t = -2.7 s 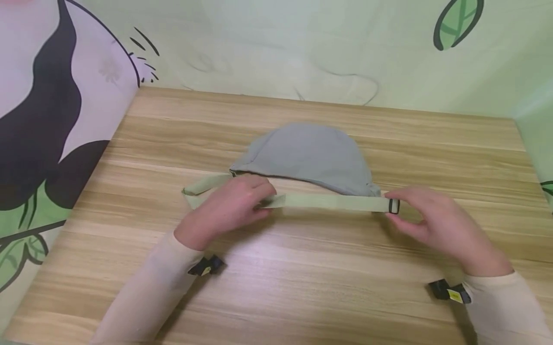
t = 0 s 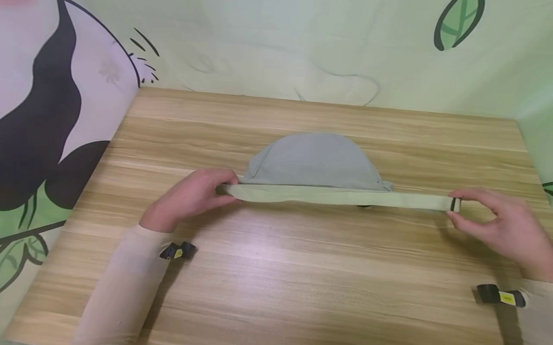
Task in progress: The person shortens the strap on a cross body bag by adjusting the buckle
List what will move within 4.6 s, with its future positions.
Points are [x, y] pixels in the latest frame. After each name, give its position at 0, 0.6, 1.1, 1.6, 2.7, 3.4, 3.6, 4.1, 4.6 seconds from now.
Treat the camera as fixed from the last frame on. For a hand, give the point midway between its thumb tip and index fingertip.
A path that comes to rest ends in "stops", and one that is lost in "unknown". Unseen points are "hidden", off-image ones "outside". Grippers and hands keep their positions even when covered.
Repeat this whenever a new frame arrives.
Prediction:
grey crossbody bag with light green strap: [316, 167] [316, 166] [314, 165] [313, 166] [305, 164] [311, 161] [315, 162] [319, 162] [319, 161]
right hand: [434, 205] [431, 205] [431, 204] [436, 202] [425, 200] [429, 196] [430, 197] [441, 193] [443, 189]

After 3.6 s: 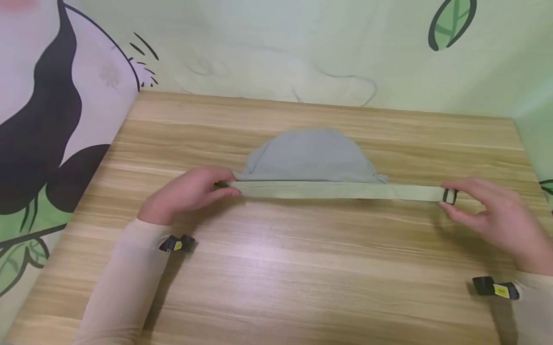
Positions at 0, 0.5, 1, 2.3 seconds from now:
left hand: [236, 194] [235, 192] [238, 190] [242, 176]
right hand: [427, 196] [437, 191] [440, 187] [407, 199]

